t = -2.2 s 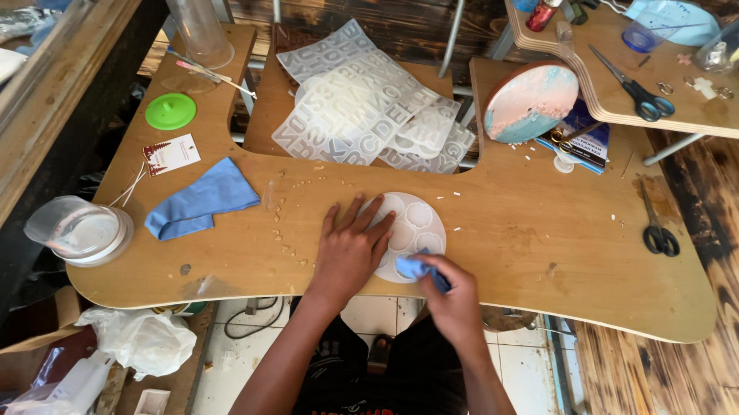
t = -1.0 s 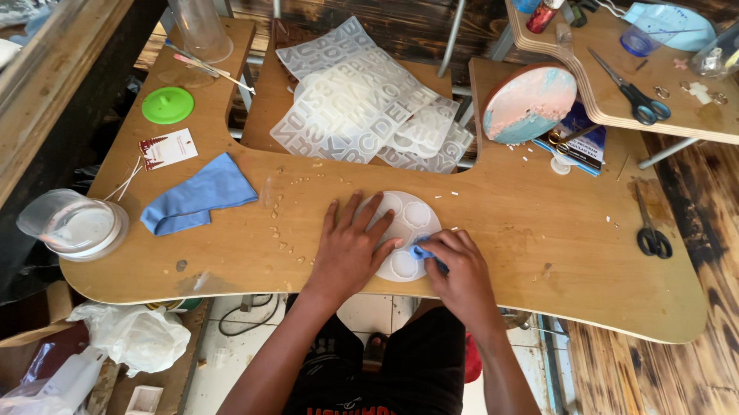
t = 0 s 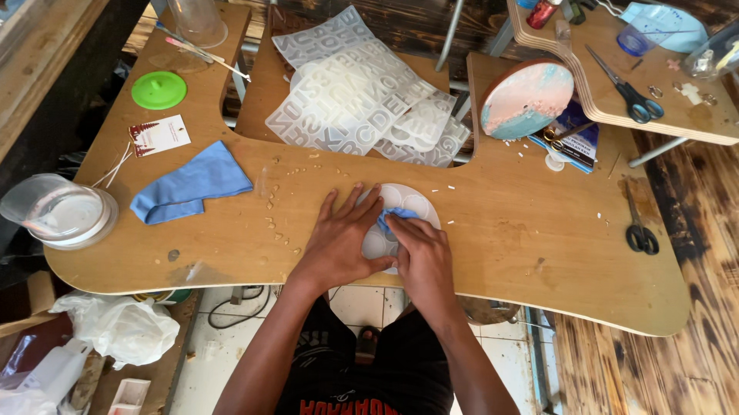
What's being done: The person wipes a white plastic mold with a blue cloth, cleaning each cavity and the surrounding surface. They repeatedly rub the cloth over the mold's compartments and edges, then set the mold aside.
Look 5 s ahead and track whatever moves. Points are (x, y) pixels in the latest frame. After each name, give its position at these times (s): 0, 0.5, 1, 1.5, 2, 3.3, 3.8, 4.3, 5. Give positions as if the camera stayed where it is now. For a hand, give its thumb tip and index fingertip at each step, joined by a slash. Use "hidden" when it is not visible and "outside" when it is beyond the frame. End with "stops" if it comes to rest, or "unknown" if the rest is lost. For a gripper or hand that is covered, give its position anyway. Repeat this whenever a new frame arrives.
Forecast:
blue cloth: (395, 219) (396, 226) (425, 219) (394, 227) (409, 228) (418, 225) (398, 238) (420, 222) (407, 215)
right hand: (404, 240)/(385, 218) (403, 235)/(385, 238) (432, 208)/(424, 195) (399, 228)/(380, 220) (406, 227)/(399, 225) (409, 222)/(403, 218) (399, 236)/(395, 242) (412, 224)/(404, 217) (395, 214)/(396, 205)

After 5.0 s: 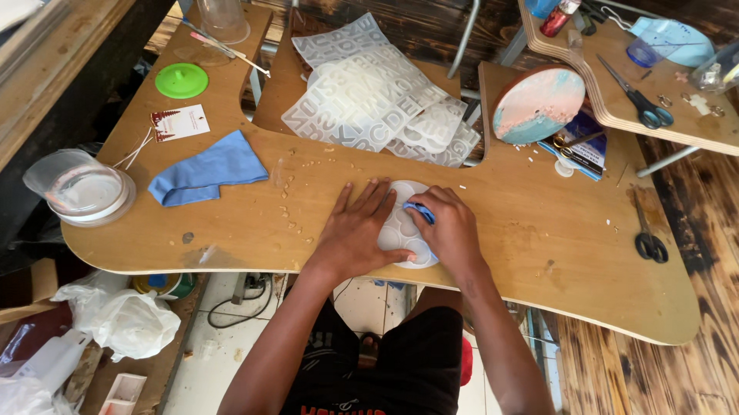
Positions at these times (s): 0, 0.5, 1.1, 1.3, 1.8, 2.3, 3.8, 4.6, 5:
blue cloth: (420, 212) (441, 210) (428, 220) (441, 219) (415, 198) (416, 202) (420, 205) (430, 208) (392, 230)
left hand: (413, 254)/(394, 193) (412, 256)/(396, 193) (413, 255)/(394, 194) (413, 255)/(394, 193) (411, 258)/(386, 190) (410, 255)/(384, 188) (403, 245)/(370, 178) (372, 205)/(377, 189) (373, 209)/(380, 202)
right hand: (408, 211)/(409, 202) (434, 190)/(432, 182) (423, 207)/(416, 201) (433, 200)/(429, 193) (405, 194)/(405, 184) (411, 203)/(407, 197) (419, 216)/(417, 203) (432, 213)/(421, 198) (394, 234)/(377, 222)

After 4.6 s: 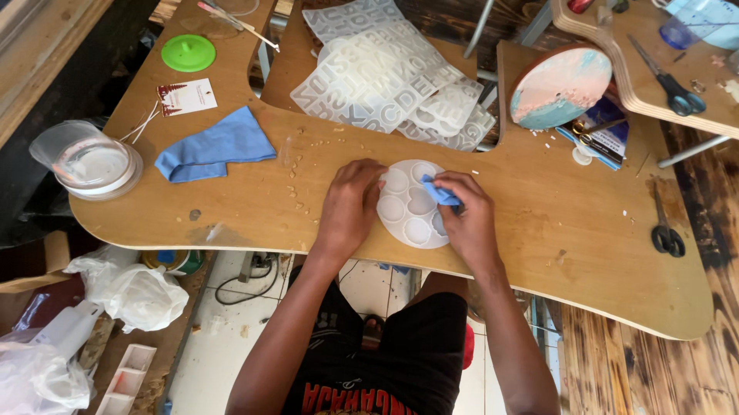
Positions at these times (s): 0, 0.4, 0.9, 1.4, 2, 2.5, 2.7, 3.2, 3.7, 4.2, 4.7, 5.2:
round white plastic mold: (418, 203) (420, 203) (423, 206) (430, 207) (435, 209) stops
blue cloth: (441, 193) (401, 213) (401, 221) (409, 228) (409, 221) (476, 205) (434, 237) (442, 248) (444, 242) (468, 232) (436, 243) (440, 249)
left hand: (381, 187)/(387, 171) (382, 192)/(390, 185) (370, 193)/(394, 175) (393, 203)/(402, 187) (396, 202)/(403, 197) (400, 206)/(405, 198) (409, 219)/(404, 196) (402, 212)/(403, 199) (419, 251)/(432, 213) stops
right hand: (443, 198)/(432, 181) (403, 217)/(386, 205) (396, 229)/(386, 211) (405, 233)/(396, 224) (413, 230)/(401, 215) (477, 222)/(459, 200) (449, 247)/(429, 227) (455, 258)/(427, 245) (444, 253)/(427, 240) (465, 230)/(460, 216) (451, 251)/(424, 236) (445, 254)/(427, 249)

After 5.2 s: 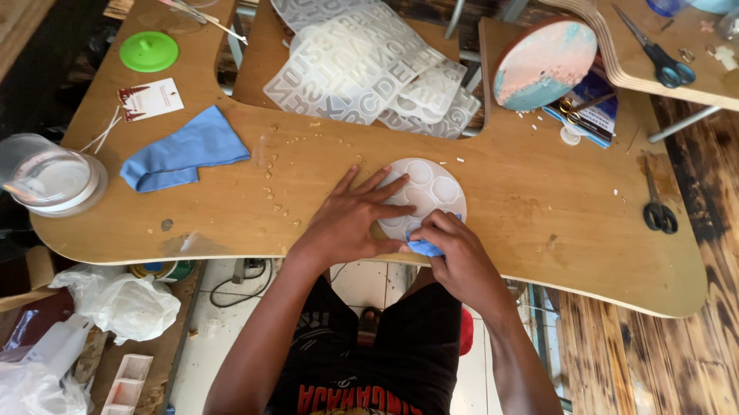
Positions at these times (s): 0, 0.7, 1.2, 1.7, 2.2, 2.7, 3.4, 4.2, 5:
round white plastic mold: (420, 203) (416, 206) (418, 207) (417, 205) (418, 206) (409, 202) (395, 161) (373, 176) (377, 179)
blue cloth: (425, 244) (448, 219) (429, 239) (430, 248) (439, 249) (452, 232) (431, 202) (417, 212) (413, 217)
left hand: (407, 251)/(416, 211) (405, 251)/(416, 214) (404, 251)/(416, 215) (402, 250)/(416, 214) (401, 251)/(410, 216) (394, 241)/(405, 211) (389, 195)/(381, 170) (391, 217)/(380, 187) (390, 218)/(383, 191)
right hand: (431, 249)/(411, 246) (438, 230)/(434, 216) (436, 248)/(420, 231) (433, 252)/(412, 242) (434, 255)/(421, 242) (449, 225)/(444, 217) (429, 200)/(434, 187) (412, 213)/(409, 198) (406, 218)/(409, 213)

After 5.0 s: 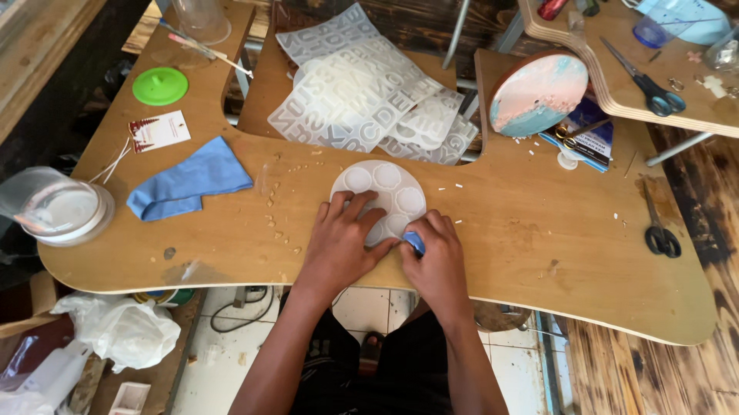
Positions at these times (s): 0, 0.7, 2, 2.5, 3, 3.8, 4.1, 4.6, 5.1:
blue cloth: (413, 241) (415, 239) (421, 240) (443, 198) (424, 205) (417, 203) (421, 215) (440, 183) (422, 206)
left hand: (391, 242)/(384, 216) (393, 243)/(386, 216) (392, 244)/(391, 212) (403, 202)/(406, 189) (405, 185)/(408, 172) (406, 187)/(406, 175) (408, 185)/(405, 176) (397, 169)/(402, 169) (393, 168)/(394, 170)
right hand: (406, 242)/(410, 237) (414, 239)/(410, 232) (414, 243)/(406, 231) (442, 198)/(440, 183) (424, 209)/(422, 197) (421, 211)/(412, 195) (433, 225)/(410, 211) (438, 194)/(427, 172) (424, 234)/(403, 223)

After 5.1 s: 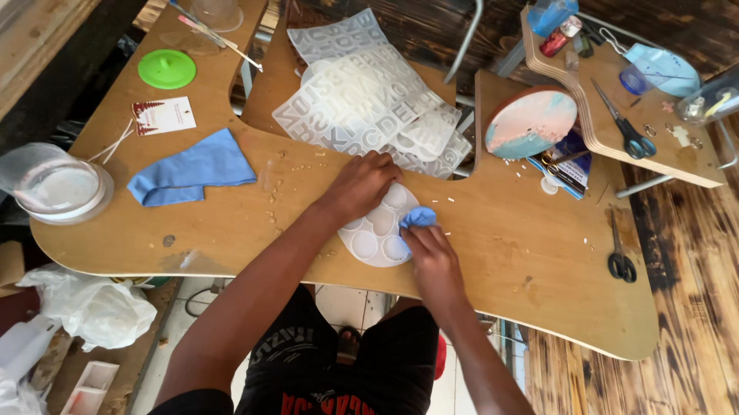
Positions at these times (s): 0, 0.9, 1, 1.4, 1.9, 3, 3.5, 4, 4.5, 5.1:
blue cloth: (418, 219) (423, 201) (456, 190) (396, 189) (378, 242) (384, 216) (408, 251) (405, 237) (441, 220) (496, 225)
left hand: (392, 179)/(394, 181) (398, 171)/(398, 182) (396, 170)/(399, 177) (381, 172)/(383, 170) (376, 167)/(380, 168) (366, 162)/(372, 149) (370, 165)/(371, 161) (401, 195)/(398, 195) (415, 186)/(413, 198) (410, 203)/(411, 204)
right hand: (418, 246)/(398, 234) (450, 191)/(443, 187) (478, 181)/(471, 186) (383, 224)/(369, 193) (400, 280)/(380, 265) (387, 270)/(360, 238) (438, 265)/(430, 243) (432, 249)/(419, 223) (480, 203)/(484, 191) (553, 223)/(562, 221)

